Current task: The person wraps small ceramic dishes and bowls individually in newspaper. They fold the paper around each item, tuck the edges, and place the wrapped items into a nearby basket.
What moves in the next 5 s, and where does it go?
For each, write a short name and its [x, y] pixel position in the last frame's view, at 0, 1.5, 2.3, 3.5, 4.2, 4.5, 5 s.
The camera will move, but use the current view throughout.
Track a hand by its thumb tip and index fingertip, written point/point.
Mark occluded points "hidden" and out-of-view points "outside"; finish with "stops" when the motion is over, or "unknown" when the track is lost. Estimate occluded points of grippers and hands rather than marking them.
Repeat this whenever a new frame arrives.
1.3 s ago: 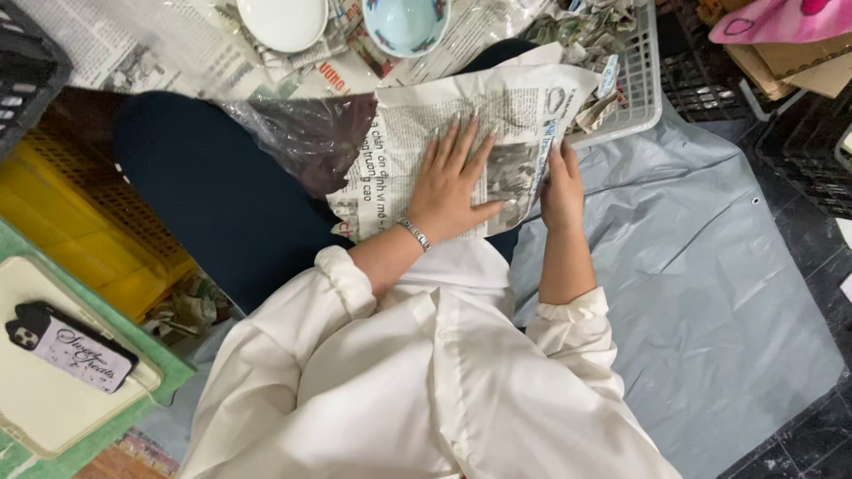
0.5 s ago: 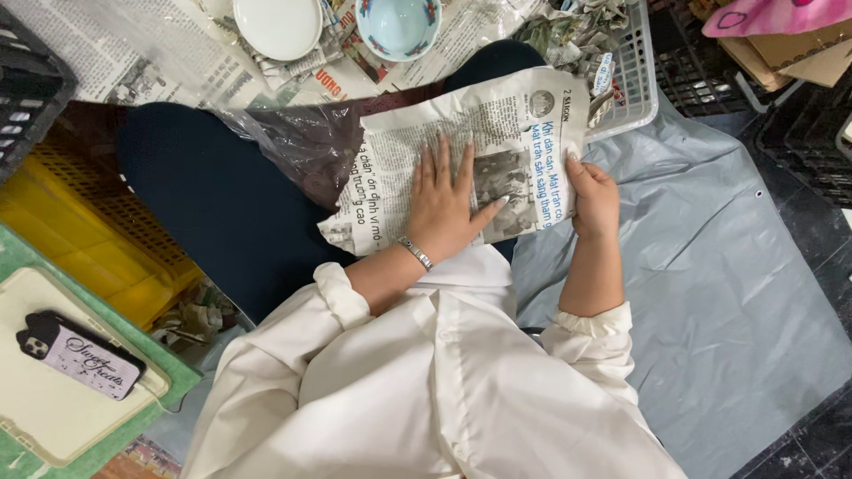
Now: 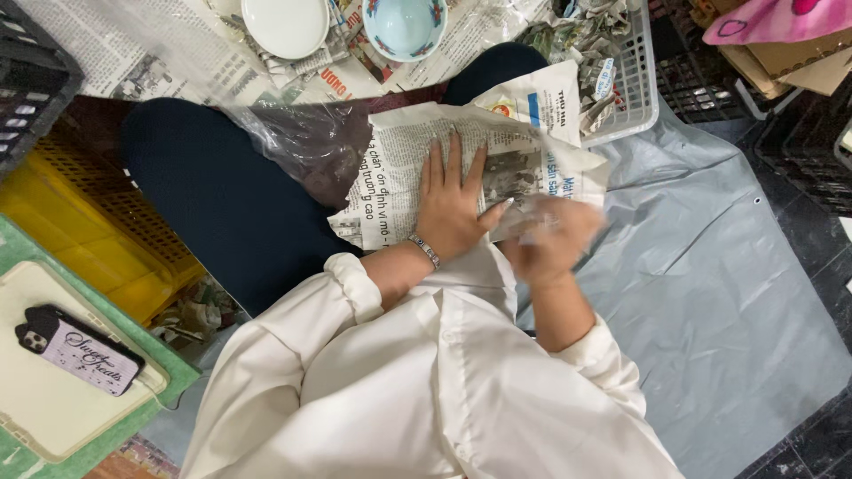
torn newspaper sheet: [466, 170] [457, 163] [455, 164] [472, 170] [488, 196] [482, 216] [488, 196]
left hand: [500, 208]/[480, 146] [498, 210]/[485, 145] [498, 208]/[484, 143] [496, 221]/[497, 152] [515, 237]/[544, 187] [507, 227]/[545, 183] [501, 172]/[527, 150]
right hand: [517, 214]/[526, 214] [512, 142]/[540, 95] [512, 141]/[540, 95] [554, 166]/[573, 146] [527, 302]/[522, 281] [558, 244]/[542, 227] [535, 236]/[508, 219]

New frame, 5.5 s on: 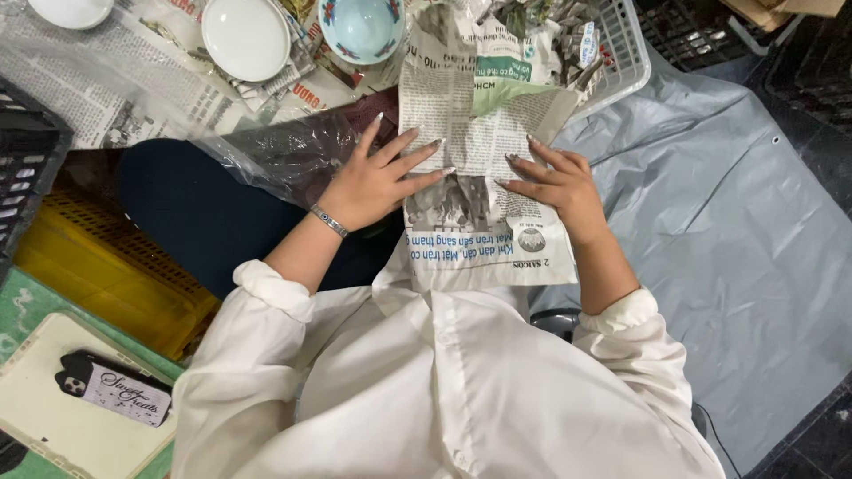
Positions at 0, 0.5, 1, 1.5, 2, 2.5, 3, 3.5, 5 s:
torn newspaper sheet: [482, 166] [495, 185] [482, 156] [472, 155] [475, 162] [462, 163] [477, 173] [468, 184] [478, 163]
left hand: [405, 181]/[441, 172] [403, 200]/[420, 187] [414, 169]/[404, 145] [410, 164]/[416, 166] [422, 187]/[419, 171] [473, 213]/[490, 182] [501, 211]/[474, 139] [472, 216]/[439, 138] [475, 192]/[450, 139]
right hand: [530, 192]/[508, 183] [543, 205]/[536, 186] [535, 176]/[529, 170] [532, 153]/[525, 153] [531, 145]/[525, 145] [521, 162]/[526, 160] [516, 218]/[520, 205] [503, 189]/[516, 149] [535, 187]/[565, 181]

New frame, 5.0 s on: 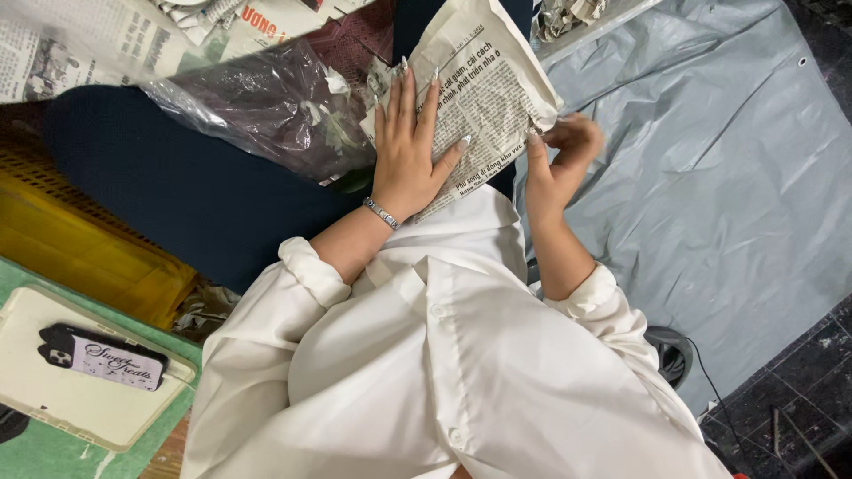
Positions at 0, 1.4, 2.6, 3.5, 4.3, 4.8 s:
torn newspaper sheet: [466, 109] [475, 106] [465, 116] [461, 117] [464, 120] [460, 129]
left hand: [463, 144]/[431, 82] [471, 146]/[445, 80] [487, 183]/[461, 88] [484, 178]/[459, 86] [484, 179]/[460, 89] [482, 186]/[459, 95]
right hand: [532, 134]/[566, 127] [558, 124]/[561, 101] [548, 144]/[556, 121] [549, 145]/[554, 124] [563, 149]/[555, 142] [558, 150]/[551, 141]

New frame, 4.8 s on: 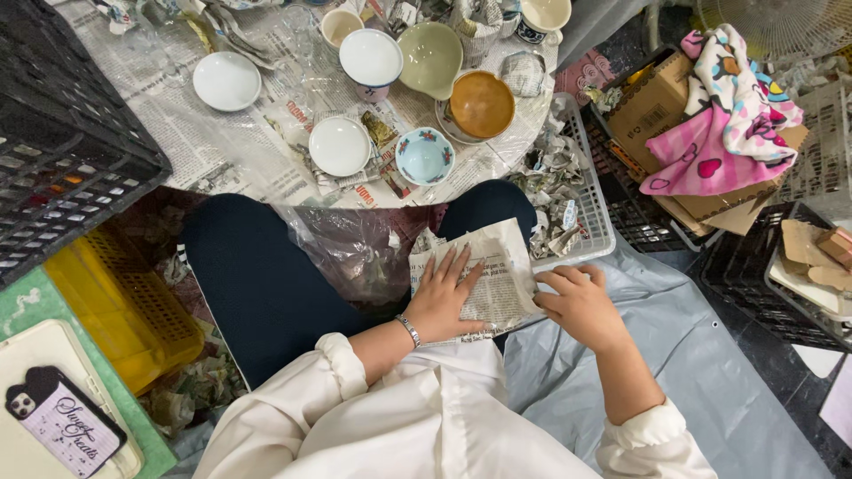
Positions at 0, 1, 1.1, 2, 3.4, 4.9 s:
torn newspaper sheet: [477, 282] [479, 250] [479, 251] [484, 248] [486, 268] [488, 272]
left hand: [486, 328]/[480, 261] [492, 298]/[469, 242] [493, 298]/[470, 245] [478, 329]/[454, 268] [445, 298]/[447, 269] [429, 265]/[440, 247]
right hand: [545, 310]/[541, 302] [494, 313]/[505, 287] [496, 284]/[513, 254] [505, 308]/[490, 283] [518, 292]/[519, 284] [545, 274]/[552, 243]

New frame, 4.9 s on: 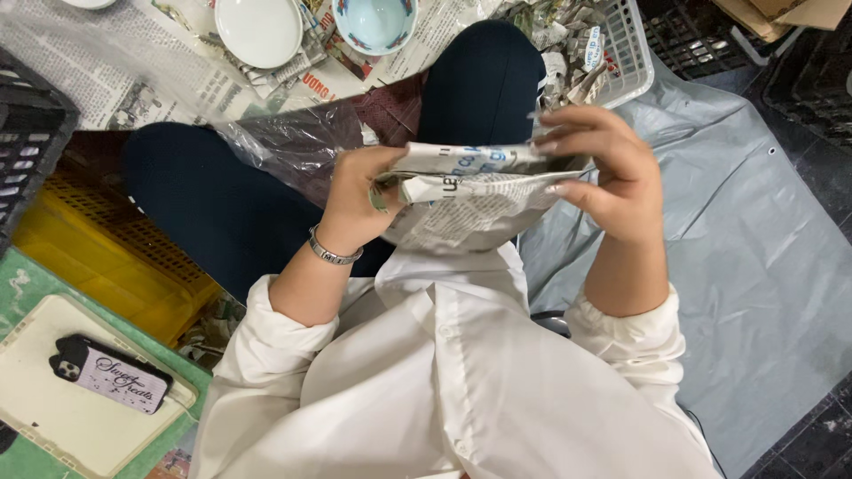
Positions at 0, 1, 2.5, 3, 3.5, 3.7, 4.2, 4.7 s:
torn newspaper sheet: [479, 190] [487, 159] [482, 207] [467, 204] [485, 206] [513, 177] [485, 164] [493, 140]
left hand: [409, 187]/[419, 162] [447, 142]/[451, 134] [497, 237]/[505, 172] [490, 235]/[481, 153] [485, 232]/[473, 141] [490, 182]/[515, 141] [457, 205]/[492, 187] [482, 160]/[486, 140]
right hand: [551, 189]/[560, 143] [522, 148]/[534, 122] [559, 206]/[547, 169] [487, 185]/[498, 143] [526, 193]/[538, 174] [567, 218]/[574, 219] [504, 237]/[486, 213] [516, 158]/[517, 150]

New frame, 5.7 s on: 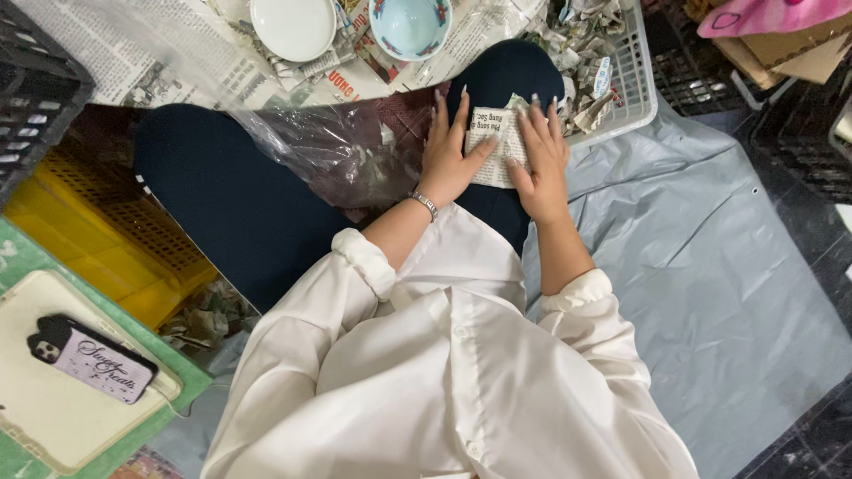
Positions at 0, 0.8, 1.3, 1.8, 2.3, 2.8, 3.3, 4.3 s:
torn newspaper sheet: [495, 146] [246, 15] [247, 29] [311, 46] [319, 50] [329, 54] stops
small white ceramic dish: [293, 20] [293, 20] [292, 10] outside outside [298, 15] [298, 19] [310, 12]
left hand: [495, 143]/[462, 92] [228, 40]/[217, 17] [230, 52]/[238, 37] [290, 57]/[270, 37] [290, 48]/[267, 20] [318, 63]/[283, 33] [322, 65]/[284, 33] [325, 66]/[296, 38]
right hand: [508, 162]/[522, 114] [337, 85]/[322, 47] [327, 79]/[309, 26] [341, 46]/[326, 3] [313, 85]/[291, 18] [547, 263]/[546, 292] [547, 274]/[553, 303] outside

